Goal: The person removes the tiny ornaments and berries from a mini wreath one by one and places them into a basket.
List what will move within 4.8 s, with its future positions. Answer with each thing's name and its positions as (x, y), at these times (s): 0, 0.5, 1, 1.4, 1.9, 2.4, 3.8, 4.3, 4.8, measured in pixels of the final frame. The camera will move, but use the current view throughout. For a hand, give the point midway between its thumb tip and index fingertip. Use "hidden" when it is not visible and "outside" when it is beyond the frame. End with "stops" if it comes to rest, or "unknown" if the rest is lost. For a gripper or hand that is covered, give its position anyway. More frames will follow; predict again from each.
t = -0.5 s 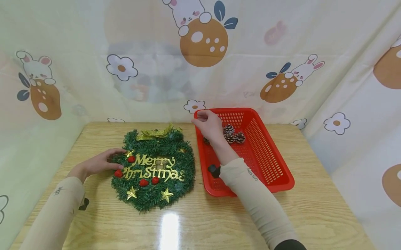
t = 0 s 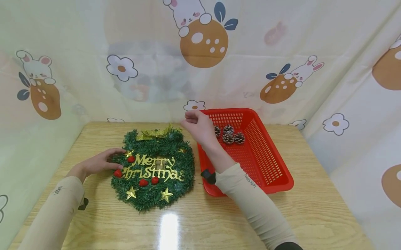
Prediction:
small red berry ornament: (155, 181) (155, 181) (155, 181) (155, 181) (155, 181) (155, 181) (155, 181) (155, 180) (157, 172)
right hand: (190, 118) (181, 124) (174, 134) (169, 146) (165, 158) (163, 170) (163, 178) (162, 178) (164, 169)

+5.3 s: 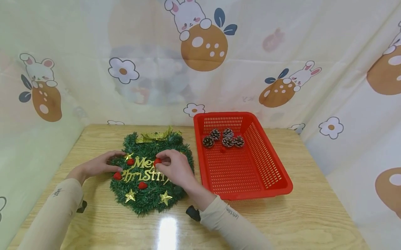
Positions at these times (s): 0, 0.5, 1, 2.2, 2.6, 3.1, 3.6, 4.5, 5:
small red berry ornament: (157, 162) (163, 144) (187, 125) (224, 118) (229, 123) hidden hidden hidden (230, 138)
right hand: (164, 160) (170, 142) (194, 123) (228, 116) (232, 121) (237, 126) (238, 128) stops

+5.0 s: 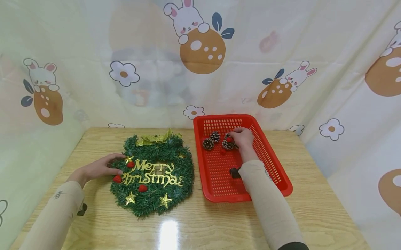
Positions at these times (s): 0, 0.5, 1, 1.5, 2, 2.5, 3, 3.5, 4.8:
right hand: (237, 131) (230, 125) (216, 119) (199, 123) (180, 136) (165, 152) (153, 171) (151, 177) (150, 183)

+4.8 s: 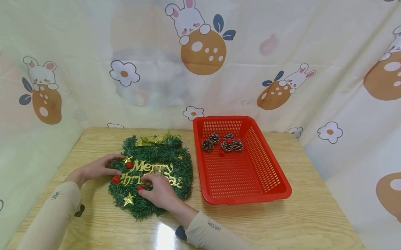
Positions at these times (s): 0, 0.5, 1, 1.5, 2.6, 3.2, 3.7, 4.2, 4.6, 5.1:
small red berry ornament: (140, 189) (140, 189) (141, 189) (141, 189) (143, 174) (155, 146) (174, 126) (200, 115) (208, 121) (209, 129)
right hand: (149, 183) (148, 185) (147, 186) (147, 186) (149, 171) (161, 145) (179, 125) (204, 114) (212, 119) (213, 128)

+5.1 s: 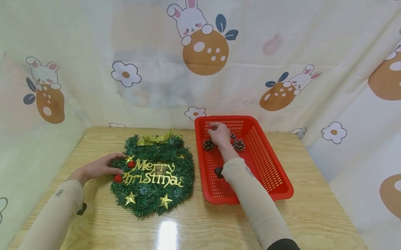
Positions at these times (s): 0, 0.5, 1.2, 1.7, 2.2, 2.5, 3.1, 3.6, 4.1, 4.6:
small red berry ornament: (211, 128) (209, 132) (209, 133) hidden hidden hidden hidden (208, 137) stops
right hand: (215, 127) (213, 131) (213, 133) (210, 128) (198, 118) (192, 114) (181, 117) (176, 121) (164, 128) (155, 134)

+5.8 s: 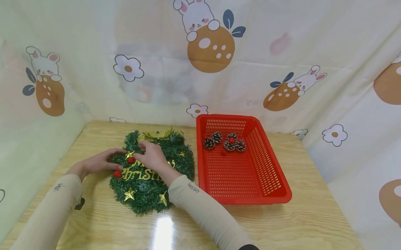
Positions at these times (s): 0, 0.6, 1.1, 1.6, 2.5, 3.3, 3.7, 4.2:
small red berry ornament: (131, 160) (131, 160) (130, 161) (130, 160) (131, 160) (131, 159) (135, 153) (144, 133)
right hand: (144, 148) (141, 152) (140, 153) (139, 154) (138, 158) (139, 157) (143, 151) (154, 131)

